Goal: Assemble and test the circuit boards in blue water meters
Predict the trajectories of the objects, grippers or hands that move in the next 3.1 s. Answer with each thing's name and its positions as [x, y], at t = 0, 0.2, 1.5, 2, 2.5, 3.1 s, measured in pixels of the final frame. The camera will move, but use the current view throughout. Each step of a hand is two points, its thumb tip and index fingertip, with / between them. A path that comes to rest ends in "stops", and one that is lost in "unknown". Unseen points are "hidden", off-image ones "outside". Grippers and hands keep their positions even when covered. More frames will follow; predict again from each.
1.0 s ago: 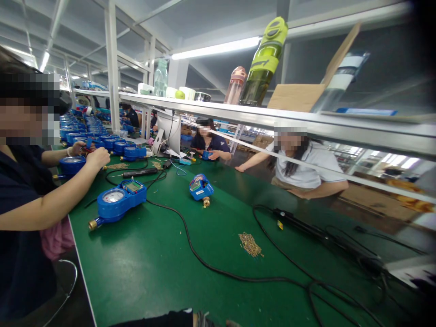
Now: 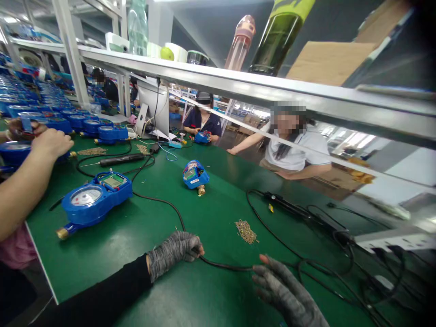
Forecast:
blue water meter: [196, 176] [196, 176] hidden hidden [217, 222] outside
LCD circuit board in blue frame: [193, 174] [193, 174] hidden hidden [227, 232] outside
black power cable: [202, 258] [208, 265] [203, 255] [188, 240] [184, 229] [192, 246]
left hand: [203, 239]/[205, 252] [203, 244]/[206, 260] [198, 227]/[202, 241] [183, 207]/[188, 217] [177, 202]/[180, 209] outside/[250, 322]

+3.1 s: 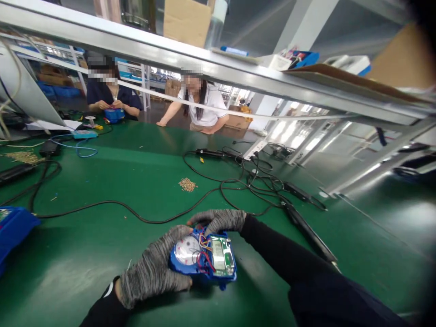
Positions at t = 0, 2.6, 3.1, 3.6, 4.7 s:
blue water meter: [202, 257] [232, 265] [238, 264] [233, 264] [233, 265]
LCD circuit board in blue frame: [221, 255] [235, 229] stops
left hand: [193, 286]/[193, 234] [208, 229]/[206, 219] unknown
right hand: [208, 237]/[193, 226] [244, 251]/[244, 215] [245, 254]/[246, 218] [246, 254]/[246, 217] [243, 252]/[242, 218]

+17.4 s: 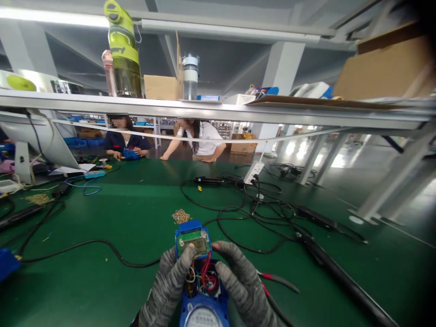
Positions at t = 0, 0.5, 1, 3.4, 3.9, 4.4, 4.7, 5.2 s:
blue water meter: [204, 298] [202, 313] [204, 313] [197, 268] [204, 295] [206, 302] [205, 319] [205, 322]
LCD circuit board in blue frame: [193, 242] [192, 245] [199, 250] [203, 253] [209, 256] [211, 257] [212, 254] [212, 252]
left hand: [194, 248]/[198, 241] [196, 250]/[202, 247] [203, 255]/[207, 246] [208, 289]/[199, 233] [210, 282]/[199, 232] [209, 281]/[201, 233] [212, 281]/[205, 244] [214, 289]/[217, 254]
right hand: [220, 264]/[219, 245] [211, 274]/[211, 269] [210, 274]/[208, 272] unknown

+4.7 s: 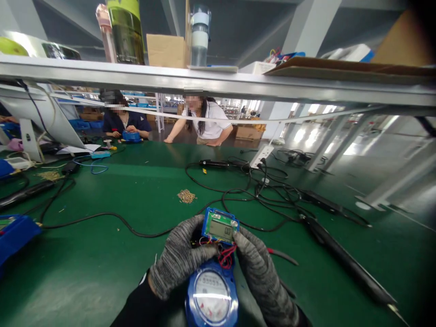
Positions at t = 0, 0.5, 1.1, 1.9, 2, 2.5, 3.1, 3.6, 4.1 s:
blue water meter: [213, 282] [214, 285] [213, 283] [213, 277] [213, 276] [218, 276] [220, 288] stops
LCD circuit board in blue frame: [221, 228] [221, 227] [219, 226] [215, 229] [214, 228] [225, 234] [229, 234] stops
left hand: [220, 251]/[212, 220] [223, 258]/[225, 228] [218, 241]/[218, 224] [211, 242]/[207, 214] [211, 242]/[209, 216] [219, 249]/[215, 226] [221, 249]/[220, 226] [219, 246]/[216, 225] [223, 249]/[220, 227]
right hand: [237, 231]/[226, 223] [235, 231]/[224, 226] [233, 236]/[229, 246] [226, 244]/[221, 231] [226, 245]/[220, 232] [224, 249]/[215, 230] [226, 249]/[221, 232] [228, 247]/[219, 228] [224, 247]/[219, 231]

